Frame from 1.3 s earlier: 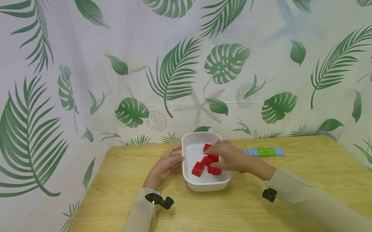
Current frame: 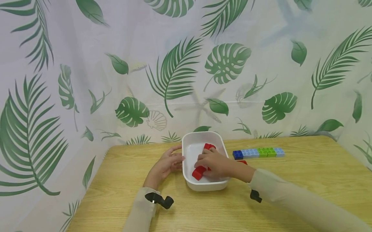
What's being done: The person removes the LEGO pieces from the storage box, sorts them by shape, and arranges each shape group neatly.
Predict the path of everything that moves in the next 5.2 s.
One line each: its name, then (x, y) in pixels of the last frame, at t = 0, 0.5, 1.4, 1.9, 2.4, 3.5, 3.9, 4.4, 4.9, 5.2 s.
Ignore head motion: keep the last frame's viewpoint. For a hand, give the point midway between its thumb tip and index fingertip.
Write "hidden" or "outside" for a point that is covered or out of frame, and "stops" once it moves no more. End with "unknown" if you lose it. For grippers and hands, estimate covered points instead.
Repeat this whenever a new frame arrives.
red square LEGO brick: (199, 172) (201, 171) (226, 151) (247, 153) (254, 160) (254, 165) (253, 164) (251, 164) stops
right hand: (204, 167) (205, 167) (229, 149) (249, 151) (255, 158) (253, 163) (251, 162) (252, 164) (251, 162) (248, 158)

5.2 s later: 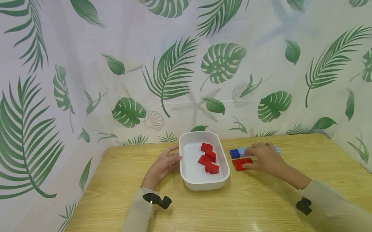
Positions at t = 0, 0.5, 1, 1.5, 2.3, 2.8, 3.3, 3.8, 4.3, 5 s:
red square LEGO brick: (212, 168) (212, 168) (212, 168) (212, 168) (214, 169) (216, 170) (218, 166) (222, 155) (242, 146) (258, 155)
right hand: (244, 157) (227, 150) (215, 157) (211, 162) (216, 167) (217, 166) (218, 163) (223, 153) (243, 145) (255, 153)

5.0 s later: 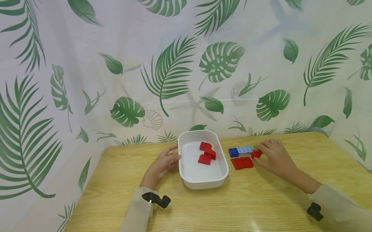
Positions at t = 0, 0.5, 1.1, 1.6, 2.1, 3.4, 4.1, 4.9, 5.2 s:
right hand: (254, 152) (256, 154) (256, 158) (256, 159) (257, 159) (255, 158) (237, 147) (211, 154) (210, 155)

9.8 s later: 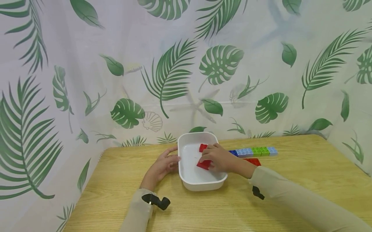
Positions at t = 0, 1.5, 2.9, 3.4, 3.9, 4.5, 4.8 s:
red square LEGO brick: (204, 164) (204, 159) (232, 146) (249, 150) (258, 156) (263, 160) (264, 161)
right hand: (208, 162) (208, 158) (235, 148) (250, 150) (257, 154) (261, 157) (262, 158)

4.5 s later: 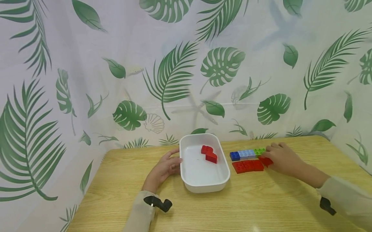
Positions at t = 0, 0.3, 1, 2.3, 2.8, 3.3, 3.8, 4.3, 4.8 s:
right hand: (264, 159) (264, 160) (262, 161) (263, 162) (262, 162) (261, 158) (249, 150) (231, 146) (217, 147)

